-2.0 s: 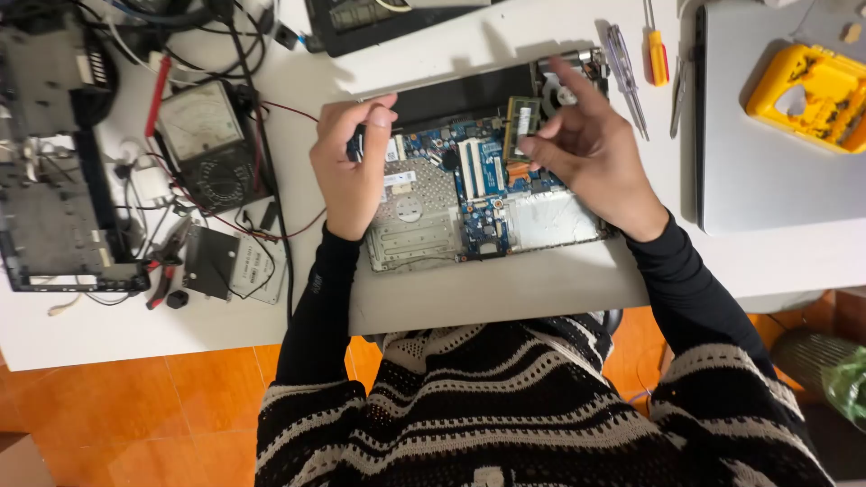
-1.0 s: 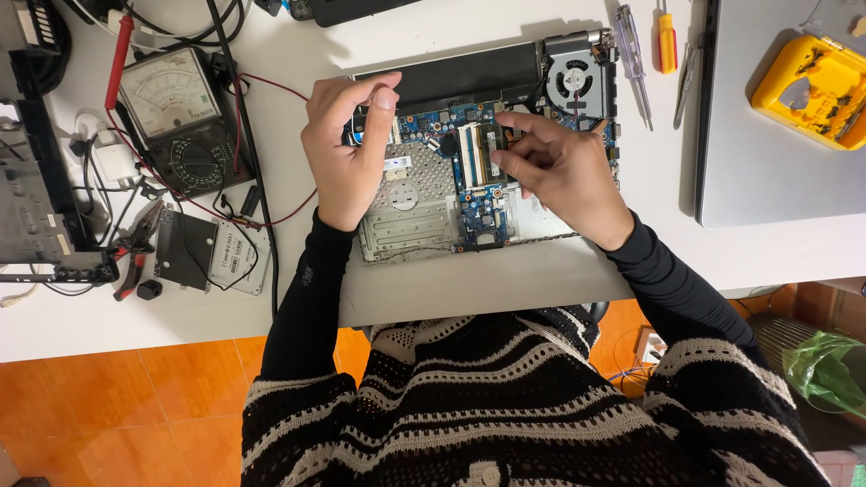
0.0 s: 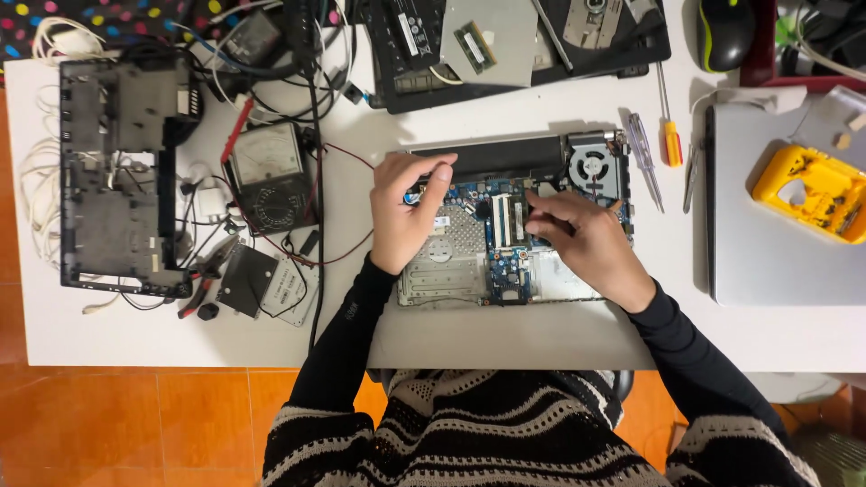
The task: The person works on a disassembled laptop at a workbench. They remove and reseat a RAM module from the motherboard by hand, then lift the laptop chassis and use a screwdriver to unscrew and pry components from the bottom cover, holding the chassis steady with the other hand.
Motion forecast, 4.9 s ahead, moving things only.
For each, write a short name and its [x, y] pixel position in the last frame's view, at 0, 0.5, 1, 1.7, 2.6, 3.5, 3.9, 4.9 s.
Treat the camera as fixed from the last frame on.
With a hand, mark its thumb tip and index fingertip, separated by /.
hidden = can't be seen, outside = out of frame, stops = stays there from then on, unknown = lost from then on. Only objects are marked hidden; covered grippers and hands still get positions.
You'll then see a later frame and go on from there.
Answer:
green RAM module with white label: [518, 219] [517, 218] [511, 214] [511, 214] [516, 209] [554, 163] stops
green RAM module with white label: [475, 46] [475, 46] hidden hidden hidden [487, 4] [475, 1] [548, 307]
opened laptop with exposed blue motherboard: [511, 223] [511, 223] [511, 223] [511, 223] [511, 223] [511, 223] [511, 223] [528, 230]
left hand: [448, 169]/[450, 158] [450, 171]/[453, 160] [476, 199]/[471, 176] [501, 255]/[493, 186] [506, 257]/[498, 184] [436, 131]/[430, 99] [439, 130]/[433, 98] [426, 121]/[423, 94]
right hand: [533, 230]/[527, 202] [531, 236]/[528, 197] [529, 228]/[529, 193] [521, 235]/[525, 197] [524, 219]/[531, 183] [492, 18]/outside [494, 17]/outside [541, 267]/[554, 263]

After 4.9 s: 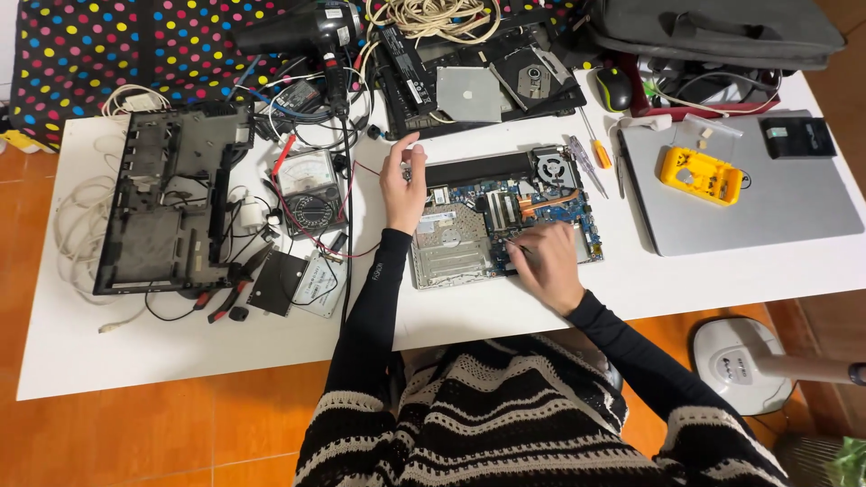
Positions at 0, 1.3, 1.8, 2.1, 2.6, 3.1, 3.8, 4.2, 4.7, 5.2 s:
green RAM module with white label: [522, 252] [514, 218] [527, 216] [518, 212] [507, 203] [551, 158] [544, 155] [545, 156] [547, 165] [551, 148]
opened laptop with exposed blue motherboard: [498, 216] [505, 195] [500, 190] [501, 188] [497, 181] [511, 184] [516, 181] stops
left hand: [420, 151]/[416, 137] [403, 141]/[407, 128] [404, 136]/[407, 125] [397, 136]/[402, 122] [399, 131]/[404, 120] [420, 142]/[424, 135] [425, 140]/[422, 127] stops
right hand: [512, 249]/[520, 242] [504, 220]/[510, 212] [512, 213]/[519, 208] [507, 211]/[513, 204] [503, 201]/[506, 192] [555, 168]/[552, 160] [556, 164]/[553, 147] [551, 167]/[558, 131] [557, 170]/[555, 160] [557, 156]/[562, 127]

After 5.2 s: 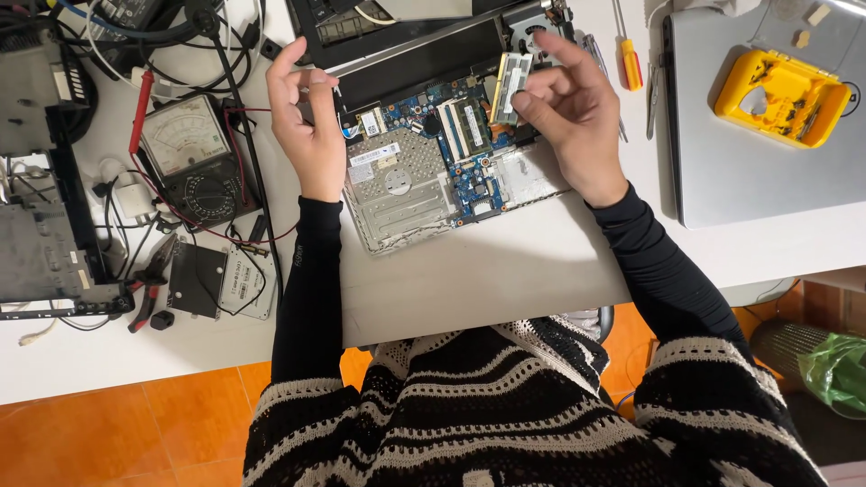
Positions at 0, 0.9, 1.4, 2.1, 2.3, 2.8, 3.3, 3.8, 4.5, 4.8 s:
green RAM module with white label: [510, 88] [493, 95] [468, 118] [459, 133] stops
left hand: [319, 75]/[302, 43] [322, 72]/[305, 39] [322, 73]/[306, 39] [328, 82]/[314, 54] [327, 82]/[313, 53] [328, 81]/[314, 53] [337, 80]/[320, 53] stops
right hand: [518, 102]/[530, 49] [506, 103]/[502, 71] [475, 127]/[476, 98] [469, 140]/[469, 110] [466, 140]/[468, 110] [463, 144]/[464, 113] [472, 144]/[464, 113] stops

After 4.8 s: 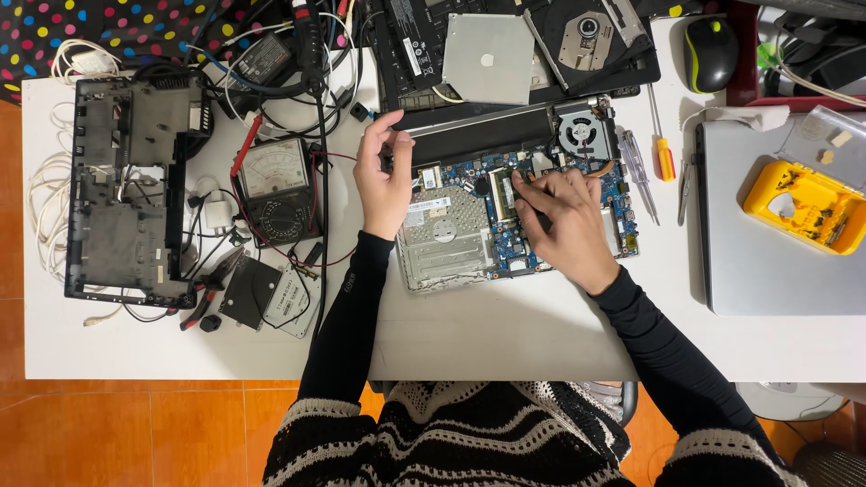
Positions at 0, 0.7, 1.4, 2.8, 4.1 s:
right hand: [520, 206]/[515, 180] [518, 206]/[515, 179] [519, 207]/[516, 180] [512, 207]/[511, 193] [521, 222]/[515, 207]

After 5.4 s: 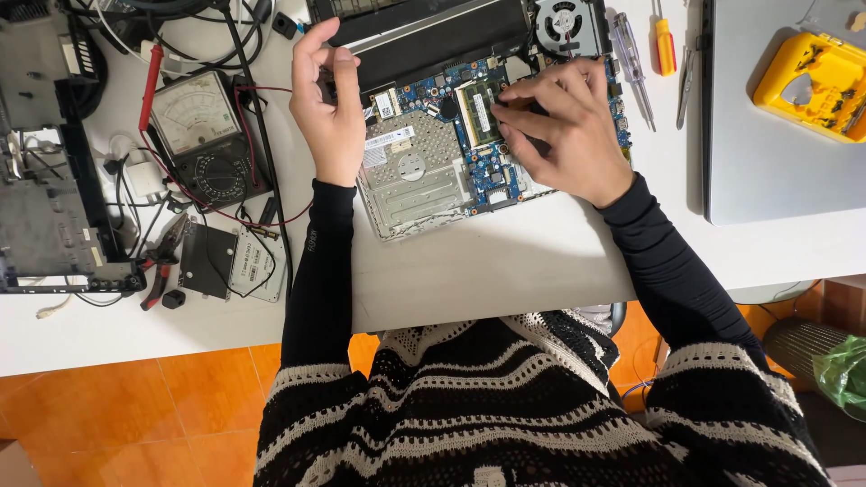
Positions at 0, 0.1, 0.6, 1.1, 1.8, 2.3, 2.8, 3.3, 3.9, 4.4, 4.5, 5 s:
green RAM module with white label: [479, 112] [478, 112] [479, 113] [480, 113] [476, 115] [478, 112] [479, 110] [481, 108] [486, 104] [487, 97] stops
opened laptop with exposed blue motherboard: [480, 119] [480, 119] [481, 120] [484, 120] [482, 122] [482, 120] [483, 117] [483, 115] [486, 108] [489, 104] stops
left hand: [343, 53]/[335, 25] [344, 54]/[334, 24] [346, 54]/[336, 26] [344, 60]/[334, 29] [348, 59]/[340, 32] [348, 55]/[340, 28] [347, 51]/[339, 24] [346, 50]/[340, 22] [356, 41]/[343, 9] [352, 31]/outside stops
right hand: [506, 130]/[497, 114] [504, 132]/[497, 119] [503, 132]/[497, 118] [499, 139]/[498, 114] [493, 140]/[489, 121] [493, 139]/[495, 127] [489, 130]/[499, 108] [490, 128]/[493, 108] [507, 118]/[503, 86] [502, 121]/[497, 88] stops

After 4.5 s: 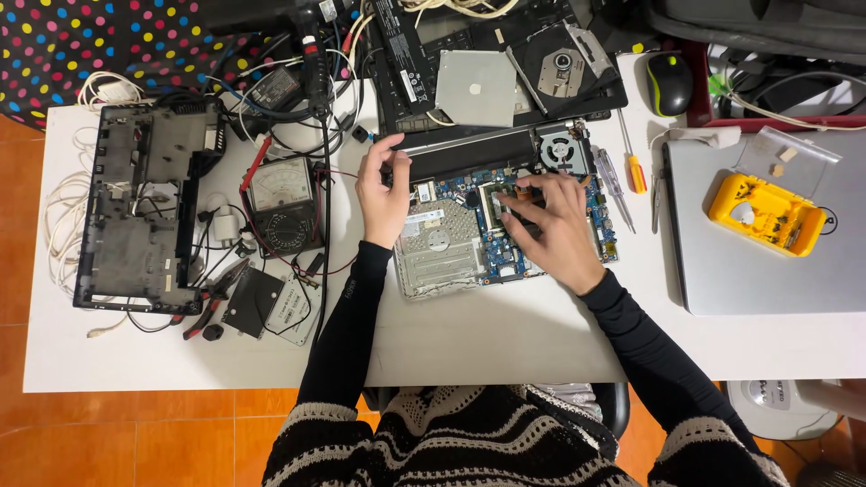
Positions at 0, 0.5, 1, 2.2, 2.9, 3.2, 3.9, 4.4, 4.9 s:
right hand: [507, 220]/[503, 199] [507, 220]/[501, 200] [510, 220]/[502, 200] [526, 220]/[518, 202] [537, 216]/[527, 199] [536, 217]/[526, 199] [541, 213]/[533, 197] [547, 208]/[538, 191] [563, 195]/[557, 177]

